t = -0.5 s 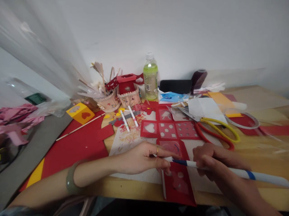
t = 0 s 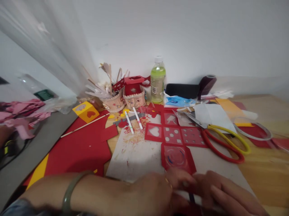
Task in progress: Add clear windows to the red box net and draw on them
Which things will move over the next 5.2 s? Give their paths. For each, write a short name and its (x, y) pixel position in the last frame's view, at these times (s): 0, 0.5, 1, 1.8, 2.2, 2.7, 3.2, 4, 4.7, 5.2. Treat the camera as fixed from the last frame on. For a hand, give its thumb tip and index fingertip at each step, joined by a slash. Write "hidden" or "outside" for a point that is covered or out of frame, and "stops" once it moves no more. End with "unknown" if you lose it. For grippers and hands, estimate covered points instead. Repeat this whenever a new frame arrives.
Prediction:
white marker with blue band: (212, 205) (198, 158) (143, 114) (132, 124) stops
white marker with dark red band: hidden hidden hidden hidden hidden hidden (116, 72) (174, 126) (249, 162) (238, 152)
white cap of blue marker: (182, 194) (165, 158) hidden hidden hidden hidden hidden hidden hidden hidden
white cap of dark red marker: hidden hidden hidden hidden hidden hidden hidden (148, 125) (191, 152) (155, 148)
left hand: (195, 215)/(205, 189) (167, 164)/(173, 155) (115, 104)/(120, 103) (115, 77)/(119, 80) unknown
right hand: (202, 187)/(200, 206) (177, 150)/(180, 159) (150, 124)/(143, 120) (143, 129)/(137, 131) (143, 128)/(137, 132) (144, 133)/(136, 136) (140, 132)/(137, 139) (205, 119)/(181, 117) (207, 137)/(202, 158) (202, 141)/(202, 148)

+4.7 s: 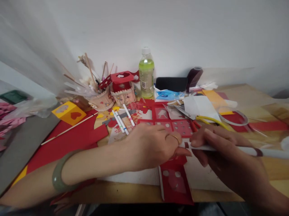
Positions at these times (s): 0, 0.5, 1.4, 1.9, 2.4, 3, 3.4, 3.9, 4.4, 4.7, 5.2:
white marker with dark red band: (235, 150) (223, 140) (198, 145) (202, 145) (201, 148) (200, 153) (200, 154) (201, 156) stops
white cap of dark red marker: (182, 145) (147, 145) hidden hidden hidden hidden hidden hidden hidden hidden hidden
left hand: (199, 156)/(171, 145) (149, 144)/(146, 149) (152, 149)/(157, 151) (153, 149)/(157, 151) (152, 147)/(154, 149) stops
right hand: (196, 130)/(192, 150) (191, 132)/(192, 139) (170, 141)/(179, 148) (174, 141)/(184, 147) (174, 144)/(183, 151) (172, 150)/(183, 155) (173, 151)/(183, 154) (175, 154)/(183, 156) (175, 155)/(183, 156) (176, 152)/(185, 154) (175, 153)/(185, 158)

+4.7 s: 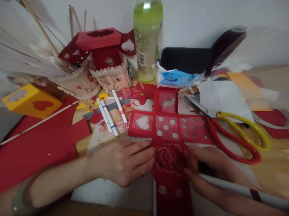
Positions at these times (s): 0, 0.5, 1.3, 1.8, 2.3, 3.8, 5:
red paper box net: (168, 142) (168, 142) (168, 142) (168, 142) (168, 142) (164, 144) (168, 114)
white marker with dark red band: (235, 188) (235, 190) (240, 186) (239, 188) (238, 191) outside (233, 132)
left hand: (150, 164)/(153, 160) (148, 164)/(153, 159) (148, 165)/(153, 160) (147, 165)/(153, 160) (148, 165)/(152, 160) (134, 169)/(146, 165) (151, 117)/(147, 119)
right hand: (184, 168)/(201, 178) (184, 170)/(200, 182) (188, 165)/(207, 178) (188, 166)/(209, 179) (187, 167)/(206, 179) (231, 134)/(234, 134) (195, 114)/(197, 108)

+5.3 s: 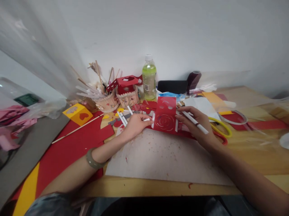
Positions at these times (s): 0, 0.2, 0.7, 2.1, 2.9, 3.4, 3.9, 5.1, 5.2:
red paper box net: (165, 119) (164, 122) (164, 122) (168, 142) (167, 140) stops
white marker with dark red band: (194, 121) (189, 124) (185, 126) (195, 133) (192, 141) (193, 143) (195, 142) (195, 143) (198, 139)
white cap of dark red marker: (146, 120) (147, 122) (148, 123) (154, 139) (152, 139) (152, 138) (152, 139) hidden hidden
left hand: (154, 121)/(152, 124) (153, 124)/(150, 126) (151, 124)/(150, 130) (155, 148)/(155, 148) (154, 150)/(158, 148) stops
right hand: (177, 115)/(178, 112) (175, 118)/(176, 113) (174, 120)/(173, 115) (170, 140)/(178, 142) (168, 141)/(177, 145) (168, 142)/(177, 147) (169, 141)/(178, 146) (169, 145)/(180, 149) (170, 139)/(182, 144)

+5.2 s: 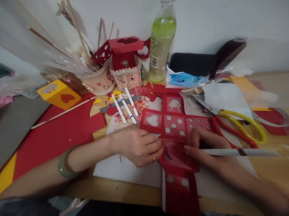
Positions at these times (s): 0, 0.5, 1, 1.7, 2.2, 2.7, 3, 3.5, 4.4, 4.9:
red paper box net: (176, 140) (179, 122) (178, 121) (178, 122) (177, 122) (176, 122) (179, 122) (174, 147) (175, 150) (175, 150)
white marker with dark red band: (231, 152) (251, 136) (242, 134) (235, 132) (222, 130) (217, 130) (239, 132) (269, 146) (237, 154) (229, 119)
white cap of dark red marker: hidden (152, 122) (152, 121) (152, 122) (152, 122) (152, 122) (150, 119) (155, 121) (164, 141) (143, 108)
left hand: (158, 151)/(161, 148) (162, 125)/(159, 129) (161, 126)/(157, 129) (161, 125)/(157, 129) (161, 125)/(157, 129) (160, 124)/(158, 127) (160, 120)/(156, 130) (162, 125)/(163, 125) (175, 155)/(165, 141) (149, 112)/(151, 111)
right hand: (182, 143)/(199, 151) (202, 117)/(199, 116) (200, 117)/(197, 115) (201, 117)/(199, 110) (200, 118)/(197, 109) (198, 119)/(196, 109) (210, 115)/(208, 106) (224, 121)/(201, 129) (206, 142)/(201, 146) (215, 115)/(211, 104)

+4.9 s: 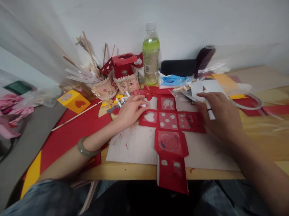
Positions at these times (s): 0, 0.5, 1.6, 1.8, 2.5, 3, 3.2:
red paper box net: (169, 132) (170, 133) (166, 99) (158, 112) stops
white marker with dark red band: (208, 106) (200, 108) (245, 118) (227, 139) (195, 159) (192, 156) (193, 133)
white cap of dark red marker: (143, 106) (151, 109) (145, 81) (140, 80) hidden hidden hidden
left hand: (147, 108)/(149, 108) (155, 111)/(156, 112) (150, 79)/(151, 81) (145, 78)/(147, 78) (155, 156)/(158, 149) (158, 158)/(163, 148) (161, 161)/(163, 153)
right hand: (197, 104)/(195, 97) (185, 112)/(189, 105) (216, 103)/(210, 104) (197, 125)/(189, 120) (185, 147)/(172, 145) (170, 146)/(164, 138) (161, 124)/(157, 125)

